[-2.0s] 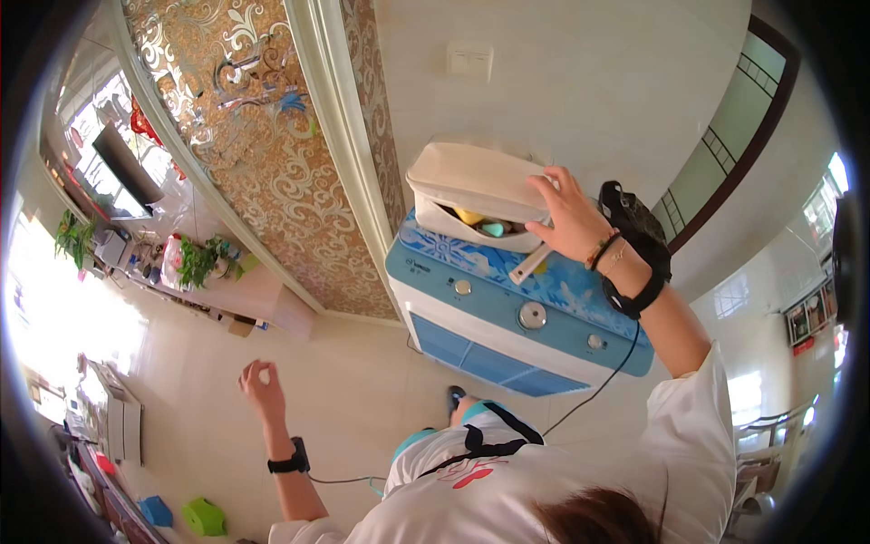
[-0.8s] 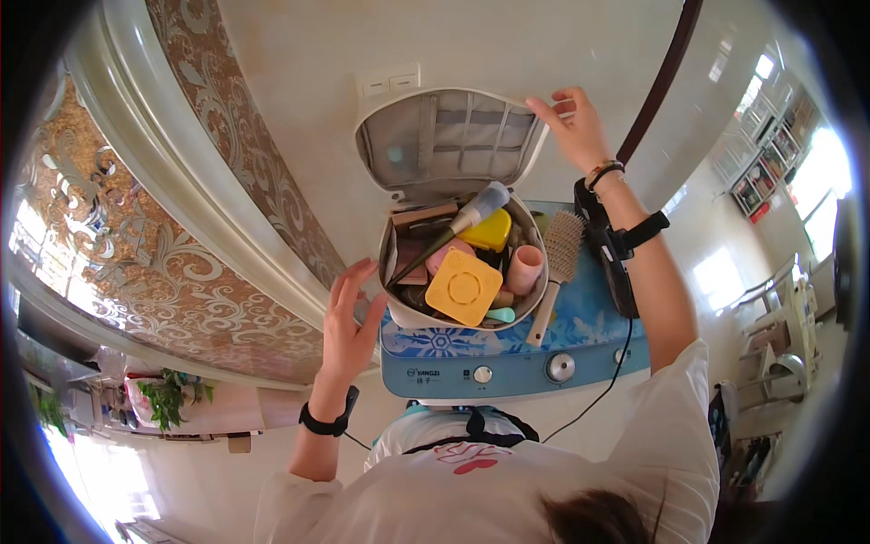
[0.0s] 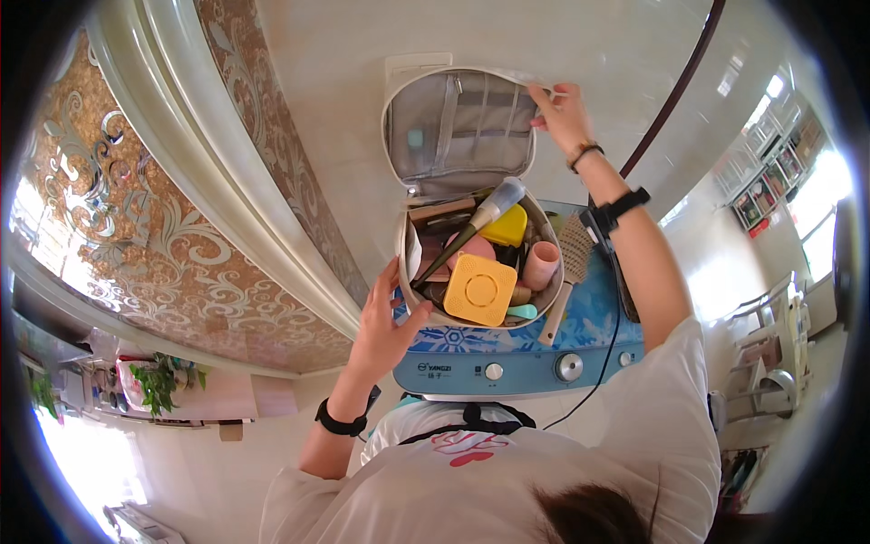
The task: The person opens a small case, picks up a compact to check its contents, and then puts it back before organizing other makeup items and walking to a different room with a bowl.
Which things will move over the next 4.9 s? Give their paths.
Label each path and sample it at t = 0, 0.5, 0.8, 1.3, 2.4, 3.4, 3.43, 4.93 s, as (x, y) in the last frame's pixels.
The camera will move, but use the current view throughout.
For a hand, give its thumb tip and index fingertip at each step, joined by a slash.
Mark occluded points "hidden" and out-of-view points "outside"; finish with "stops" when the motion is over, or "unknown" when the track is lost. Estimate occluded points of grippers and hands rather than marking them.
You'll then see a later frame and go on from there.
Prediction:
orange square case: (480, 290) (503, 296) (482, 290) (499, 323) (486, 375) (484, 369) (484, 369) (414, 324)
left hand: (424, 306)/(396, 259) (476, 316)/(506, 258) (471, 320)/(492, 254) (490, 349)/(471, 270) (480, 412)/(470, 326) (477, 405)/(466, 317) (477, 406)/(465, 317) (380, 373)/(382, 321)
right hand: (528, 87)/(550, 92) (548, 259)/(546, 223) (571, 267)/(575, 238) (501, 359)/(500, 279) (501, 414)/(494, 340) (506, 411)/(494, 347) (506, 411)/(493, 347) (533, 258)/(532, 254)

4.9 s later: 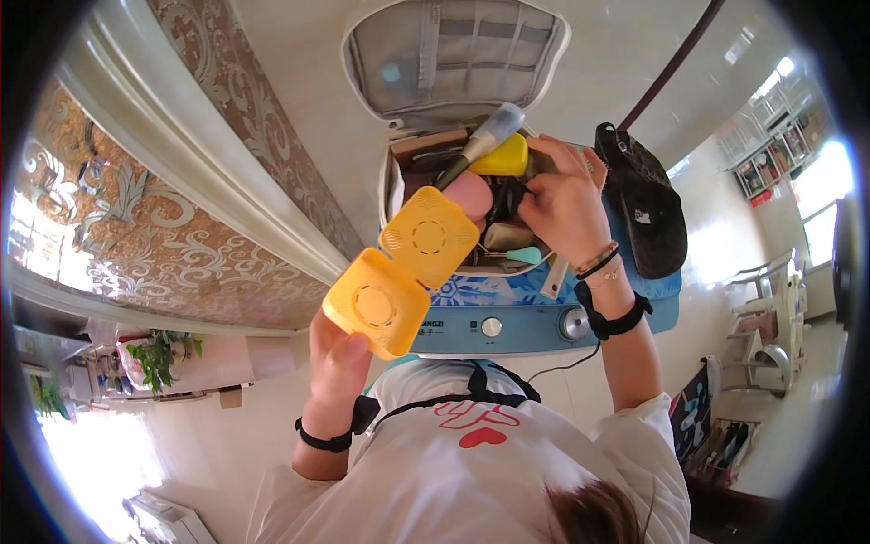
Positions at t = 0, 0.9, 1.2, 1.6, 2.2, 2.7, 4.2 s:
cream makeup bag: (462, 150) (480, 175) (469, 146) (471, 147) (469, 145) (468, 163) (465, 140)
orange square case: (398, 275) (358, 234) (327, 233) (323, 247) (328, 248) (318, 258) (327, 254)
green-handled makeup brush: (465, 159) (465, 159) (465, 159) (465, 159) (465, 159) (479, 72) (487, 38)
black powder puff: (508, 199) (565, 114) (547, 50) (556, 57) hidden hidden hidden
tan rectangular palette: (428, 143) (428, 143) (428, 143) (428, 143) (428, 143) (428, 143) (458, 82)
left hand: (358, 335)/(364, 272) (318, 298)/(325, 240) (286, 293)/(293, 240) (290, 307)/(292, 255) (287, 313)/(291, 263) (282, 321)/(287, 271) (301, 309)/(304, 265)
right hand: (536, 199)/(535, 195) (588, 99)/(573, 97) (576, 50)/(563, 45) (577, 52)/(561, 51) (542, 172)/(513, 161) (495, 96)/(493, 77) (507, 72)/(508, 51)

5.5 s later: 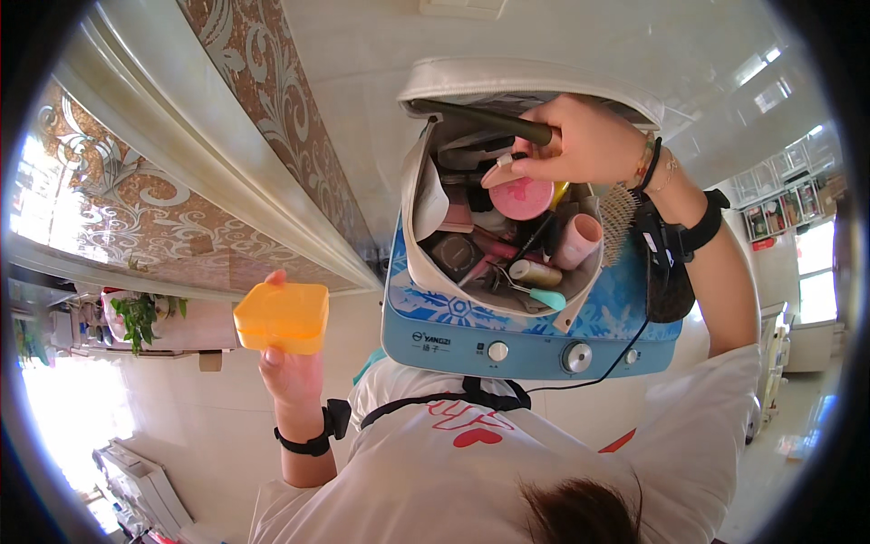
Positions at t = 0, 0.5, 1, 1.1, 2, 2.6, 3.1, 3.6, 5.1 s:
orange square case: (283, 317) (325, 295) (350, 298) (352, 300) (366, 309) (369, 319) (431, 343) (437, 360) (434, 367)
bright yellow compact: (559, 192) (559, 192) (559, 192) (559, 192) (559, 192) (559, 192) (546, 190) (536, 188) (555, 187)
green-handled makeup brush: (510, 125) (569, 139) (589, 117) (590, 135) (379, 192) (474, 124) (474, 236) (493, 141) (546, 87)
beige round powder puff: (506, 174) (568, 197) (581, 170) (578, 178) hidden hidden hidden hidden hidden
pink round compact: (522, 194) (524, 210) (524, 210) (524, 210) (524, 210) (524, 210) (512, 234) (502, 155) (505, 196)
left hand: (267, 349)/(264, 279) (297, 328)/(293, 246) (314, 321)/(335, 238) (317, 322)/(348, 241) (329, 313)/(406, 230) (348, 323)/(415, 250) (414, 357)/(458, 284) (431, 381)/(458, 320) (423, 384)/(455, 323)
right hand: (525, 170)/(535, 154) (564, 156)/(539, 143) (566, 158)/(565, 144) (564, 170)/(564, 150) (440, 220)/(424, 186) (502, 141)/(510, 129) (512, 258)/(472, 204) (517, 164)/(516, 141) (532, 118)/(533, 105)

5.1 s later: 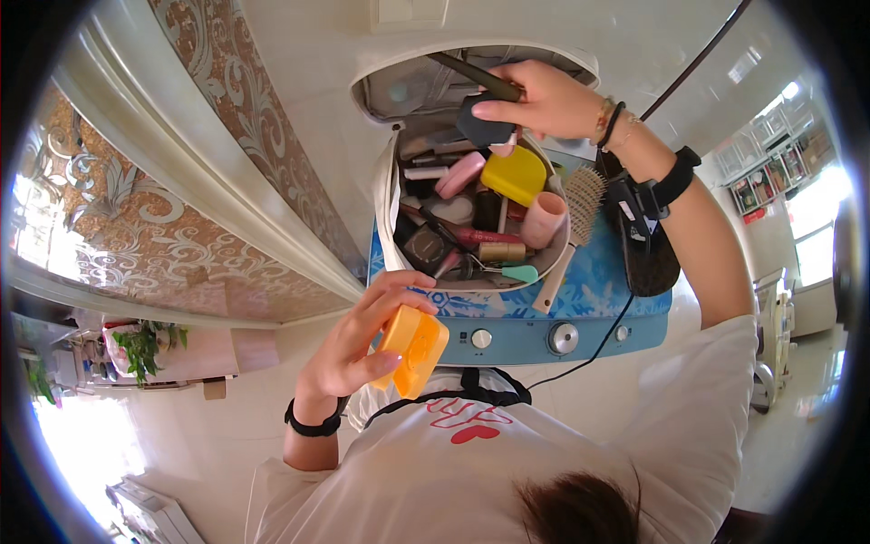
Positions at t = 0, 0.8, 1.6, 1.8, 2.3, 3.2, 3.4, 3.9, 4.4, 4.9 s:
cream makeup bag: (476, 177) (478, 178) (472, 157) (473, 172) (472, 193) (472, 193) (472, 193) (472, 193) (472, 193) (468, 163)
orange square case: (412, 351) (410, 345) (401, 325) (385, 315) (379, 292) (357, 312) (353, 317) (409, 338) (544, 346) (516, 317)
green-handled makeup brush: (489, 82) (528, 95) (597, 74) (606, 114) (605, 210) (645, 251) (641, 264) (649, 263) stops
black powder puff: (483, 120) (462, 171) stops
left hand: (401, 365)/(430, 309) (398, 357)/(431, 304) (391, 344)/(408, 265) (343, 328)/(380, 251) (347, 293)/(362, 251) (314, 296)/(342, 288) (302, 302)/(338, 289) (398, 347)/(392, 302) (502, 323)/(501, 275) (414, 129)/(426, 55)
right hand: (478, 111)/(482, 101) (516, 120)/(499, 105) (591, 85)/(579, 37) (596, 128)/(587, 84) (585, 225)/(588, 169) (607, 264)/(634, 236) (596, 274)/(618, 259) (608, 279)/(646, 260) (542, 358)/(555, 323) (524, 321)/(534, 302)

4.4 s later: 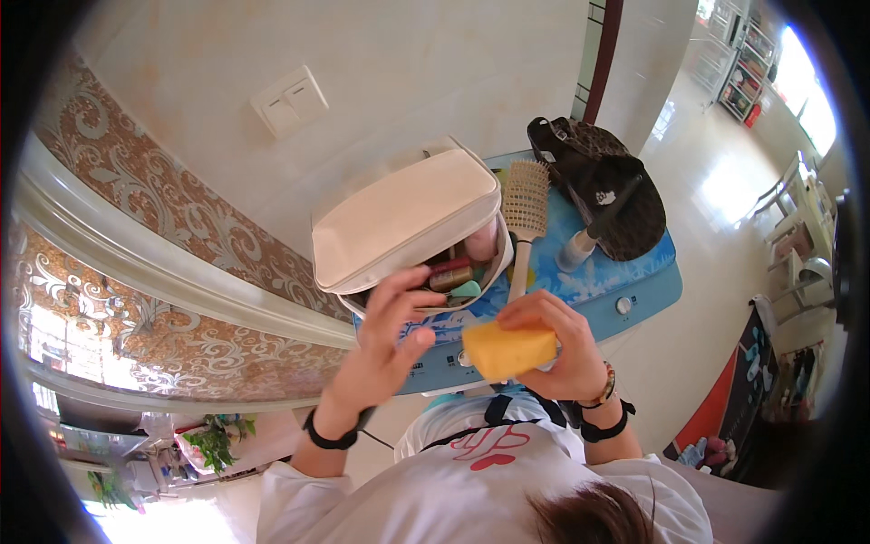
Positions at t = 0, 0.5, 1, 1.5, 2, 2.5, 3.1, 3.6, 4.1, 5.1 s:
cream makeup bag: (412, 231) (399, 209) (402, 207) (393, 201) stops
orange square case: (510, 350) (484, 329) (513, 334) (516, 336) (568, 336) (527, 376) (513, 400) stops
bright yellow compact: (449, 204) (449, 204) (449, 204) (467, 211) (430, 186) (459, 294) (445, 336) (447, 306) (446, 306) (434, 307)
left hand: (439, 340)/(438, 297) (332, 205)/(309, 148) (339, 191)/(320, 145) (449, 233)/(453, 202) (424, 204)/(431, 174) (453, 313)/(424, 233) (419, 326)/(422, 280) (391, 293)/(380, 269) (452, 359)/(449, 325) (437, 338)/(458, 315)
right hand: (515, 361)/(511, 325) (496, 331)/(496, 310) (525, 340)/(514, 317) (527, 336)/(517, 313) (599, 300)/(565, 303) (494, 319)/(467, 249) (483, 354)/(450, 302) (494, 351)/(463, 293) (490, 360)/(473, 283) (485, 361)/(459, 299)

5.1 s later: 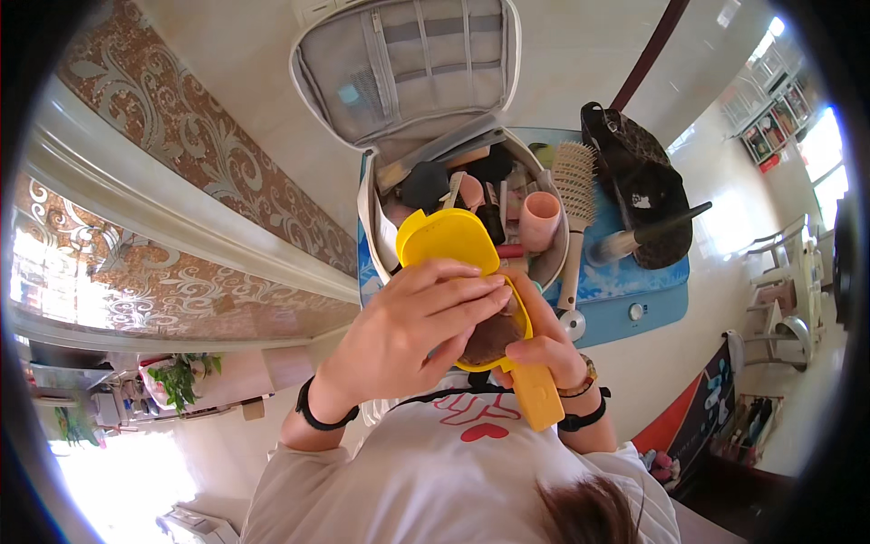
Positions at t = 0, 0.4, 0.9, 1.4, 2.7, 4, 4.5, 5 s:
orange square case: (536, 393) (530, 397) (550, 354) (539, 223) (544, 337) (465, 263) (456, 331) (442, 344)
bright yellow compact: (465, 279) (449, 291) (422, 299) (381, 292) (419, 271) stops
white puff with black ribbon: (492, 165) (492, 165) (492, 165) (486, 162) (434, 268) (404, 305) (405, 342) (382, 355)
left hand: (466, 317)/(500, 296) (446, 325)/(383, 205) (424, 322)/(421, 278) (393, 305)/(372, 265) (434, 280)/(433, 234) (471, 327)/(404, 228) (455, 375)/(430, 274) (423, 376)/(425, 298)
right hand: (515, 350)/(490, 274) (497, 353)/(478, 274) (513, 276)/(502, 243) (503, 176)/(512, 168) (503, 246)/(481, 250) (508, 264)/(460, 198) (468, 394)/(449, 267) (446, 401)/(429, 306)

